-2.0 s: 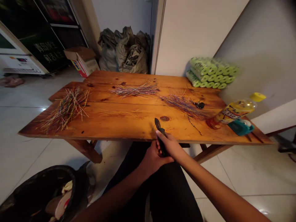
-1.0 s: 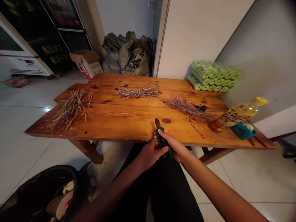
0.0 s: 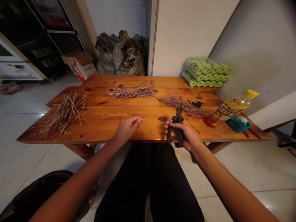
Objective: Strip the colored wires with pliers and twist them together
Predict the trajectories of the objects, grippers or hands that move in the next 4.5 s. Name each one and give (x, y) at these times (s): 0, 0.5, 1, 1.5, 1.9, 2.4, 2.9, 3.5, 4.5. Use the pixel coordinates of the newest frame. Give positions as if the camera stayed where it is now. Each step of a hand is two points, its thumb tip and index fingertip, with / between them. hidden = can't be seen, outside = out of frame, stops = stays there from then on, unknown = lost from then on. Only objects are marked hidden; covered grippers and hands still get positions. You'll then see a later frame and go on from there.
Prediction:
dark green-handled pliers: (177, 124) (166, 120) (170, 120) (174, 120) (176, 119) (178, 121) (182, 128) (194, 122) (196, 121)
left hand: (140, 120)/(143, 121) (140, 118)/(142, 121) (162, 126)/(163, 125) (159, 125)/(163, 124) (150, 122)/(153, 122) (154, 165)/(155, 159) (164, 159)/(164, 155) (143, 134)/(137, 124) (139, 122)/(137, 114)
right hand: (170, 123)/(170, 122) (155, 122)/(161, 121) (161, 115)/(164, 115) (163, 117)/(167, 117) (166, 114)/(170, 116) (171, 120)/(172, 119) (173, 128)/(174, 126) (188, 123)/(196, 123) (158, 132)/(156, 120)

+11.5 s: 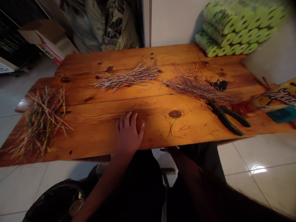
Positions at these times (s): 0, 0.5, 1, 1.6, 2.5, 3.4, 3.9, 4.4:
left hand: (142, 125)/(137, 114) (142, 125)/(136, 115) (147, 129)/(141, 116) (137, 126)/(135, 113) (176, 140)/(167, 121) (148, 124)/(142, 114) (111, 119)/(112, 114) (115, 120)/(115, 114)

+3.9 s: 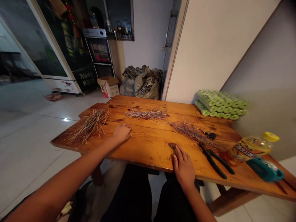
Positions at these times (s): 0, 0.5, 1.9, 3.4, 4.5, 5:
bunch of thin yellow wires: (126, 132) (129, 133) (130, 128) (121, 127) (149, 145) (158, 153)
left hand: (131, 134)/(132, 132) (132, 136)/(133, 132) (134, 128)/(133, 127) (116, 115)/(114, 116) (150, 146)/(144, 145) (161, 153)/(155, 152)

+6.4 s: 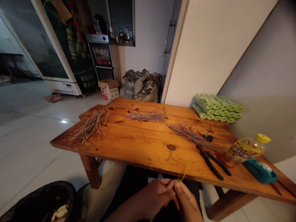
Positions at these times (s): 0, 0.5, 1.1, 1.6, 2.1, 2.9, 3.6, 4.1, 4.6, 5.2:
bunch of thin yellow wires: (182, 179) (194, 183) (207, 188) (196, 189) (191, 187) (186, 186) (172, 184) (169, 182) (169, 181) (160, 185)
left hand: (178, 190)/(178, 206) (138, 135)/(139, 135) (138, 130)/(137, 131) (136, 133)/(134, 132) (135, 133)/(134, 130) (136, 134)/(135, 131) (168, 177)/(165, 179) (166, 173)/(162, 173) (156, 173)/(159, 170) (158, 176)/(155, 170)

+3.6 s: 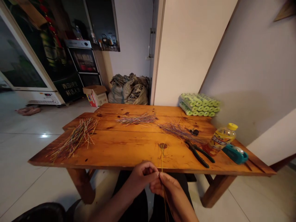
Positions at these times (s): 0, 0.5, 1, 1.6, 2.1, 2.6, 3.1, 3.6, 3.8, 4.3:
bunch of thin yellow wires: (163, 179) (160, 178) (161, 177) (153, 183) (155, 184) (158, 185) (159, 183) (156, 182) (156, 183) (156, 187)
left hand: (159, 174)/(157, 176) (156, 170)/(153, 170) (148, 172)/(150, 169) (150, 174)/(147, 170) (147, 173)/(141, 169) (155, 176)/(153, 171) (158, 181)/(156, 172) (155, 181)/(152, 174) (152, 176)/(153, 173) (146, 165)/(145, 169)
right hand: (159, 172)/(154, 180) (158, 178)/(151, 185) (158, 177)/(150, 183) (151, 185)/(143, 191) (153, 187)/(146, 197) (158, 189)/(154, 202) (157, 186)/(152, 198) (155, 185)/(150, 200) (155, 185)/(150, 201) (155, 190)/(150, 207)

